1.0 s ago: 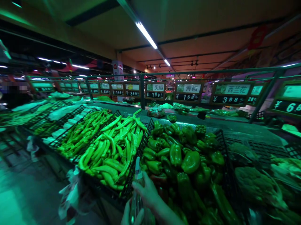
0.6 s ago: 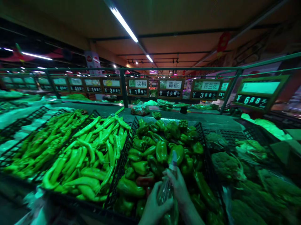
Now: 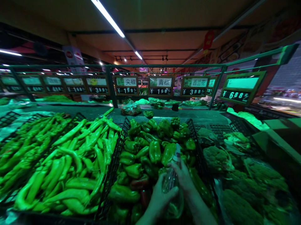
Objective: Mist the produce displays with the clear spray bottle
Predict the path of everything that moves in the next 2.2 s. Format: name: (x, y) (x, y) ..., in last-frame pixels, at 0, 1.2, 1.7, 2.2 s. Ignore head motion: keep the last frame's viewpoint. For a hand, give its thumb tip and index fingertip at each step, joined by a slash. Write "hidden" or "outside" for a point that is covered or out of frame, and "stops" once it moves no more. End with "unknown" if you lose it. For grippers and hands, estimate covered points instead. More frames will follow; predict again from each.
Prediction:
clear spray bottle: (173, 181) (196, 173) (159, 158) (129, 165)
left hand: (177, 189)/(171, 175) (203, 179)/(194, 166) (162, 158)/(158, 152) (128, 164)/(125, 159)
right hand: (167, 160)/(168, 160) (196, 150)/(198, 151) unknown

